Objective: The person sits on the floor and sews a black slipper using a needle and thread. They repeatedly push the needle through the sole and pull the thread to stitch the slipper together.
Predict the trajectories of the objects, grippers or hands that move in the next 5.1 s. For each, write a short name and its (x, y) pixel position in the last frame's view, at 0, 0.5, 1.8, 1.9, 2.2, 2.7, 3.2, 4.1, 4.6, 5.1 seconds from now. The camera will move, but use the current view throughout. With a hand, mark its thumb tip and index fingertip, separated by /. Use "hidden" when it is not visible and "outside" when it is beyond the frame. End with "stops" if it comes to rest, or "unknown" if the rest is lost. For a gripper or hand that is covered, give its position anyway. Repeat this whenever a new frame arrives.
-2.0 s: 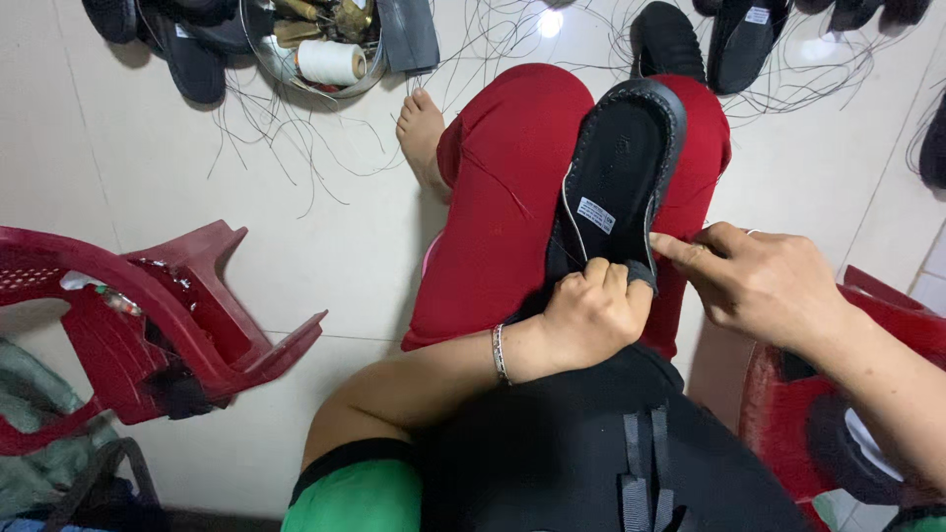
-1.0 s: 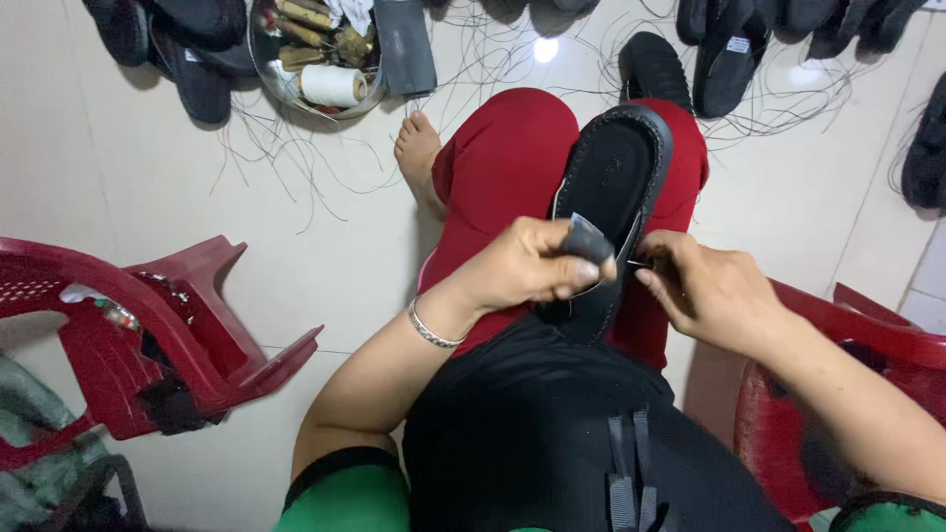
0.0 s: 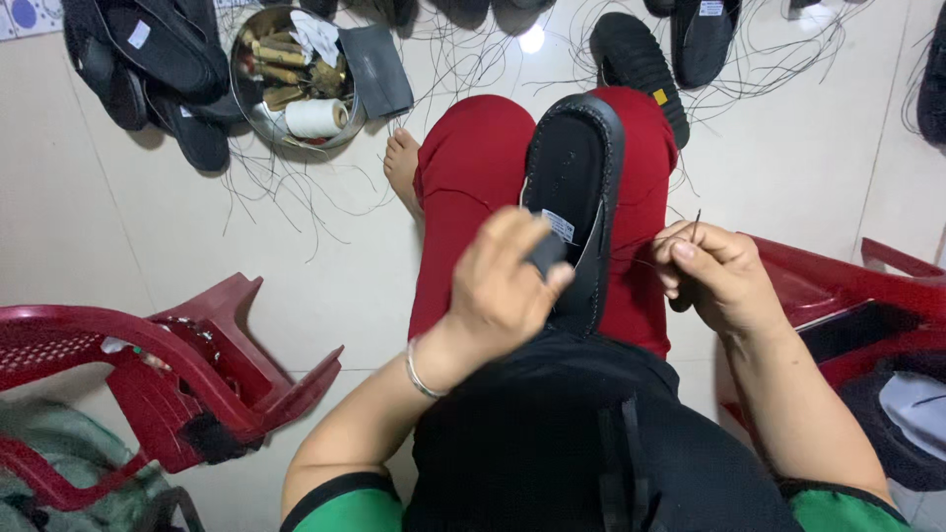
sewing awl with wooden handle: (686, 272) (664, 270) (671, 303) (678, 294) (687, 248) (654, 277) (645, 277) (746, 259) (677, 290) (685, 263)
thin dark sewing thread: (639, 262) (620, 248) (464, 196) (464, 197) (489, 231) (551, 243) (494, 244) (633, 251) (606, 271) (640, 240)
left hand: (566, 276)/(536, 278) (560, 272)/(556, 283) (337, 101)/(338, 69) (335, 96)/(344, 68) (343, 117)/(360, 112) (538, 259)/(527, 222) (590, 289)/(561, 300) (517, 240)/(514, 208) (536, 253)/(534, 232) (540, 266)/(513, 278)
right hand: (674, 255)/(663, 267) (657, 275)/(638, 251) (643, 301)/(621, 317) (654, 285)/(622, 310) (665, 199)/(670, 257) (645, 305)/(608, 259) (651, 299)/(609, 255) (733, 295)/(721, 258) (631, 292)/(622, 288) (679, 285)/(643, 232)

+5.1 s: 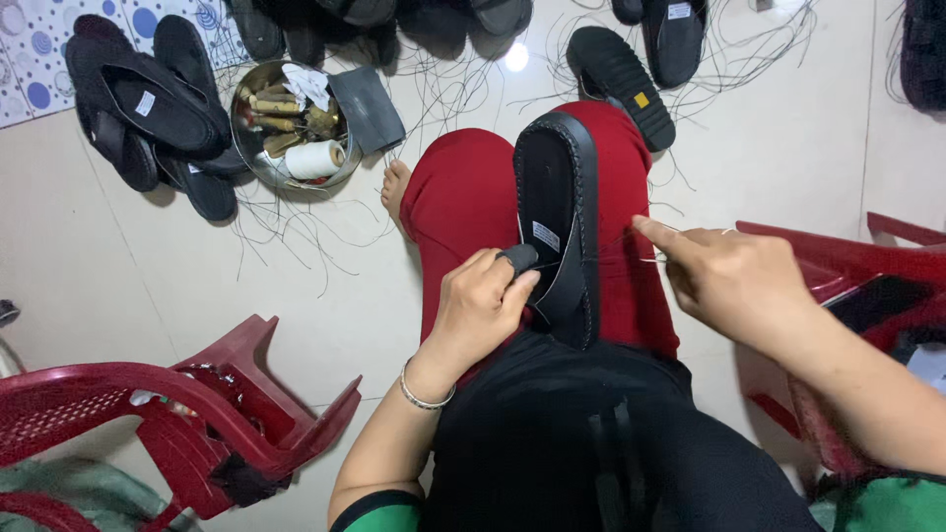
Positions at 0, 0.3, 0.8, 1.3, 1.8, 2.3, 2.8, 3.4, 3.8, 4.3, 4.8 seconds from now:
sewing awl with wooden handle: (677, 262) (753, 189) (780, 197) (648, 296) (642, 293) (767, 213) (640, 262) (635, 255) (645, 249) (627, 252) (621, 258)
thin dark sewing thread: (628, 244) (626, 233) (630, 244) (600, 290) (589, 271) (479, 231) (468, 255) (468, 255) (468, 255) (468, 255) (550, 269)
left hand: (535, 279)/(510, 293) (438, 244)/(431, 258) (506, 281)/(508, 238) (538, 288)/(542, 238) (518, 244)/(473, 263) (329, 225)/(322, 249) (559, 292)/(533, 274) (580, 300)/(531, 306) (584, 282)/(578, 314) (576, 288)/(574, 314) (539, 265)/(549, 256)
right hand: (675, 284)/(633, 235) (760, 176)/(769, 173) (774, 193)/(768, 167) (608, 306)/(599, 291) (633, 264)/(631, 306) (769, 198)/(785, 151) (627, 282)/(602, 255) (624, 279)/(592, 255) (638, 267)/(610, 249) (625, 262)/(613, 251) (606, 274)/(597, 227)

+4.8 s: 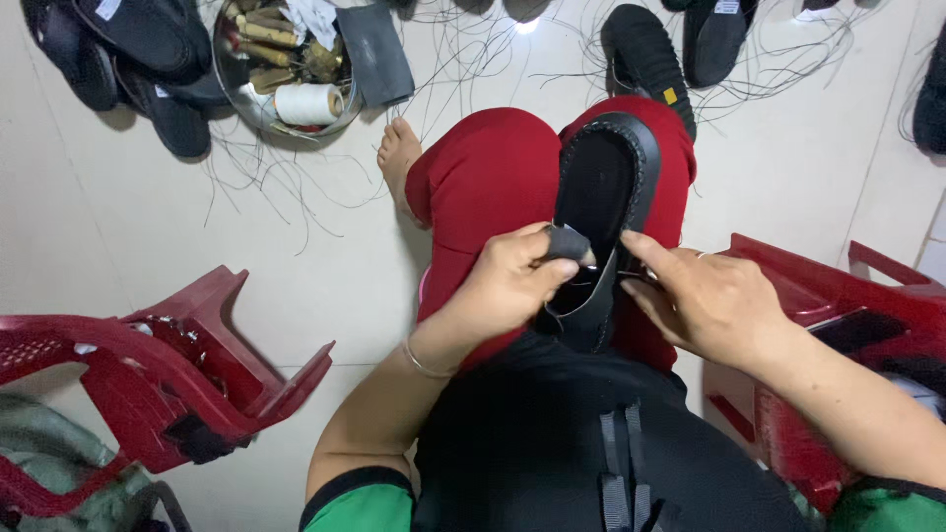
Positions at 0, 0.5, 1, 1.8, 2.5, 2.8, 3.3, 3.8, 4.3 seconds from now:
sewing awl with wooden handle: (653, 276) (804, 290) (711, 316) (773, 218) (672, 313) (719, 315) (836, 233) (671, 282) (674, 280)
thin dark sewing thread: (582, 281) (658, 272) (584, 256) (689, 226) (550, 241) (502, 225) (518, 240) (489, 261) (489, 261)
left hand: (570, 275)/(581, 266) (542, 261)/(535, 230) (616, 320)/(591, 339) (635, 298)/(606, 300) (447, 215)/(478, 259) (355, 110)/(371, 157) (317, 154)/(291, 170) (592, 311)/(541, 317) (592, 307)/(545, 317)
right hand: (631, 289)/(636, 242) (760, 303)/(740, 228) (676, 316)/(655, 316) (772, 196)/(766, 213) (641, 314)/(628, 289) (709, 295)/(665, 332) (805, 223)/(833, 164) (657, 308)/(623, 272) (665, 312)/(624, 271)

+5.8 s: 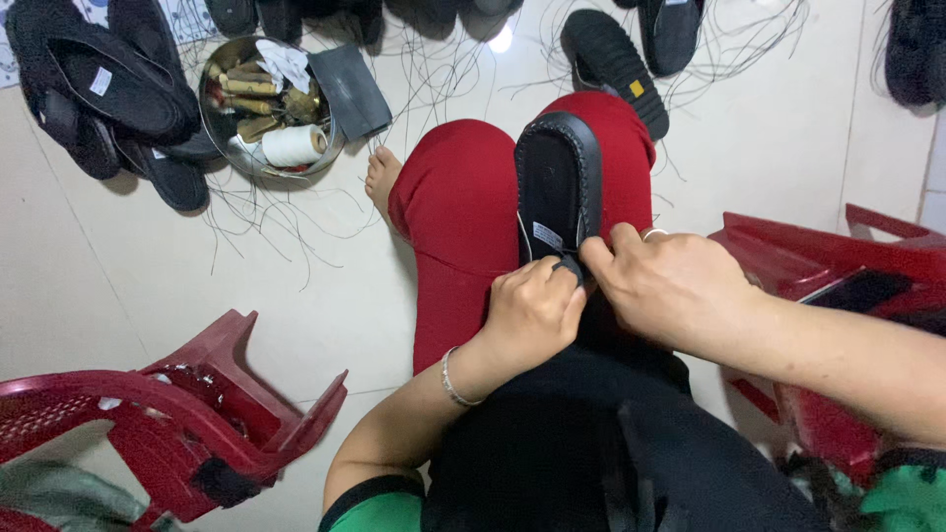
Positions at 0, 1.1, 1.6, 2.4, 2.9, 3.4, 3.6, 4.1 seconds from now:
black slipper with stitched edge: (559, 219) (572, 236) (558, 232) (565, 244) (561, 235) stops
sewing awl with wooden handle: (628, 259) (685, 275) (639, 289) (655, 290) (665, 291) (682, 263) (728, 214) (643, 256)
thin dark sewing thread: (473, 269) (537, 241) (587, 280) (629, 262) (602, 278) (590, 264) (503, 253) (471, 267)
left hand: (583, 291)/(562, 305) (506, 243)/(501, 216) (552, 274)/(548, 277) (448, 245)/(449, 212) (570, 355)/(548, 318) (515, 250)/(465, 266) (418, 249)/(393, 257) (574, 300)/(544, 265)
right hand: (625, 280)/(618, 272) (637, 283)/(639, 283) (612, 296)/(606, 268) (898, 133)/(887, 139) (617, 299)/(603, 297) (666, 231)/(671, 284) (719, 181)/(702, 199) (636, 289)/(601, 258)

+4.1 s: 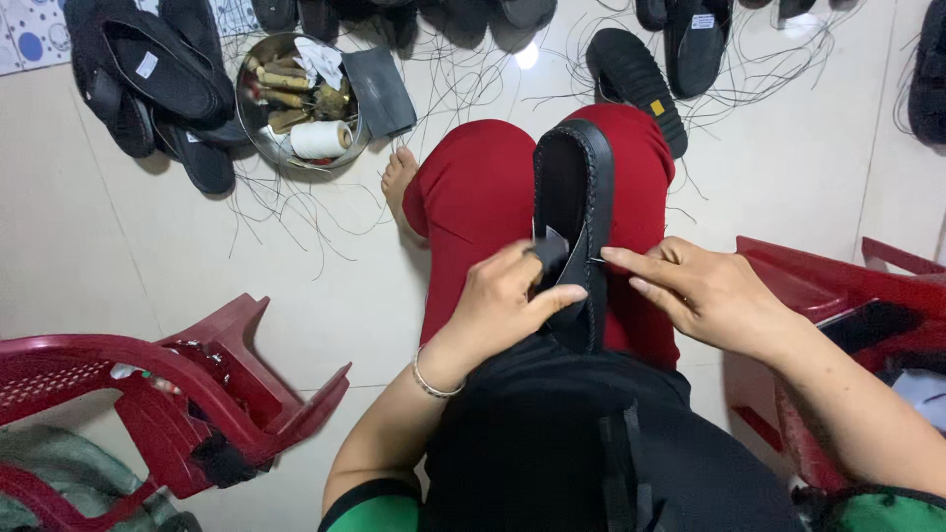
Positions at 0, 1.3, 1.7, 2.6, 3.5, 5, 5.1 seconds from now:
sewing awl with wooden handle: (650, 263) (619, 259) (625, 259) (690, 310) (773, 225) (797, 218) (728, 244)
thin dark sewing thread: (480, 262) (572, 259) (586, 253) (585, 253) (690, 216) (496, 231) (494, 239)
left hand: (579, 300)/(552, 264) (562, 305)/(544, 299) (570, 275)/(563, 269) (601, 310)/(594, 334) (604, 294)/(582, 309) (339, 193)/(312, 208) (360, 198)/(342, 213)
right hand: (641, 296)/(608, 263) (618, 274)/(617, 245) (631, 275)/(605, 234) (670, 315)/(645, 308) (768, 186)/(766, 196) (783, 203)/(803, 157) (720, 258)/(713, 206)

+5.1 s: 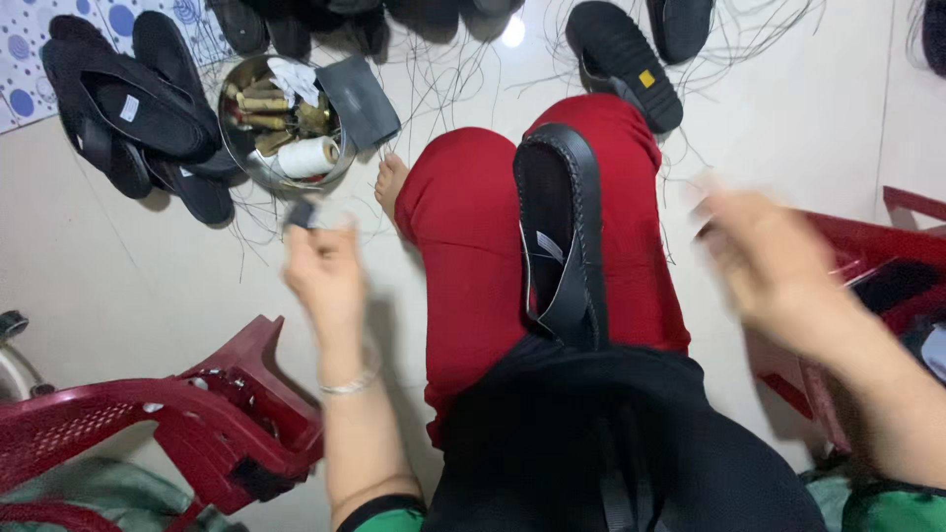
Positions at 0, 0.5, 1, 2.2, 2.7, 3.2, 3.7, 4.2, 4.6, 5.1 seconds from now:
sewing awl with wooden handle: (721, 233) (655, 266) (620, 267) (654, 321) (892, 145) (690, 236) (671, 288) (718, 231) (681, 260) (655, 253)
thin dark sewing thread: (480, 251) (470, 260) (561, 269) (611, 298) (659, 225) (630, 259) (599, 275) (506, 251) (484, 265) (484, 265)
left hand: (344, 224)/(328, 241) (585, 302)/(544, 313) (546, 327)/(546, 309) (559, 292)/(552, 277) (407, 238)/(400, 253) (527, 290)/(524, 289) (546, 276)/(491, 276) (460, 249)/(434, 259) (462, 275)/(443, 223) (590, 306)/(544, 313)
right hand: (715, 248)/(702, 195) (677, 295)/(605, 264) (609, 286)/(604, 245) (641, 332)/(628, 320) (832, 154)/(845, 146) (663, 239)/(658, 195) (632, 297)/(608, 309) (707, 177)/(700, 216) (665, 281)/(631, 234) (651, 279)/(605, 254)

